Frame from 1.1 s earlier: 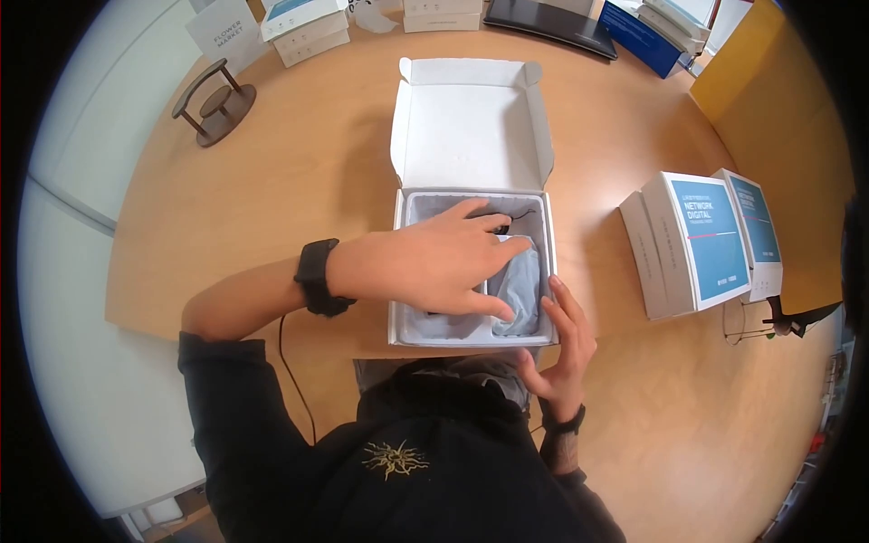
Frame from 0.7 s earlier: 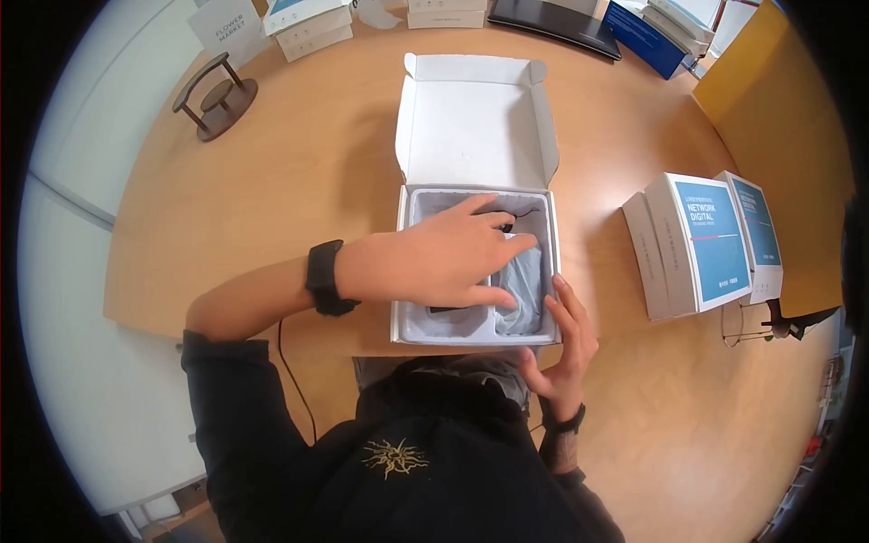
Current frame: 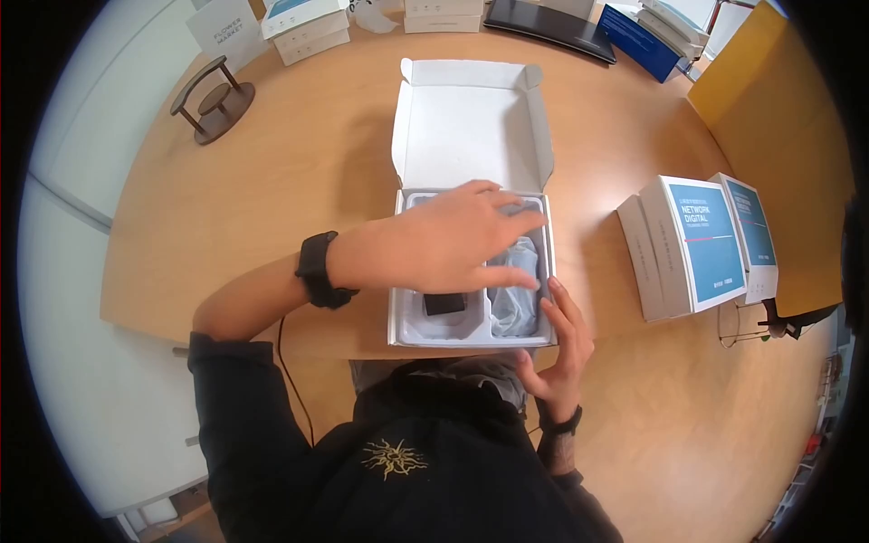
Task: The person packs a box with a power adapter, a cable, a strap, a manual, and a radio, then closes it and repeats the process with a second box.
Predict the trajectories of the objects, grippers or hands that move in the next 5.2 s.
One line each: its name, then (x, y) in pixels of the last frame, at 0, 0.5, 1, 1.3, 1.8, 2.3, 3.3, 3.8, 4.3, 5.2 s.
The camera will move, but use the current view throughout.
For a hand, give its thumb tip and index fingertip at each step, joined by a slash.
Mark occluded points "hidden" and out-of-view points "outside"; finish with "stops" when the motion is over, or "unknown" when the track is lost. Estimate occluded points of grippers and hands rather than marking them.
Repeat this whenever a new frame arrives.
white and teal cardboard radio box: (472, 258) (472, 258) (471, 257) (470, 256) (489, 261) (476, 271) (482, 273) (483, 271) (482, 268) (484, 263)
left hand: (523, 288)/(536, 218) (510, 288)/(527, 223) (398, 114)/(401, 122) (396, 146)/(409, 128) (388, 257)/(410, 197) (361, 310)/(413, 259) (410, 372)/(416, 330) (407, 358)/(405, 324) (424, 378)/(397, 326) (421, 368)/(419, 327)
right hand: (519, 345)/(544, 298) (519, 345)/(543, 299) (520, 344)/(543, 299) (519, 344)/(543, 296) (542, 364)/(576, 308) (549, 354)/(564, 321) (547, 364)/(569, 325) (540, 349)/(567, 319) (545, 346)/(564, 314) (537, 361)/(558, 313)

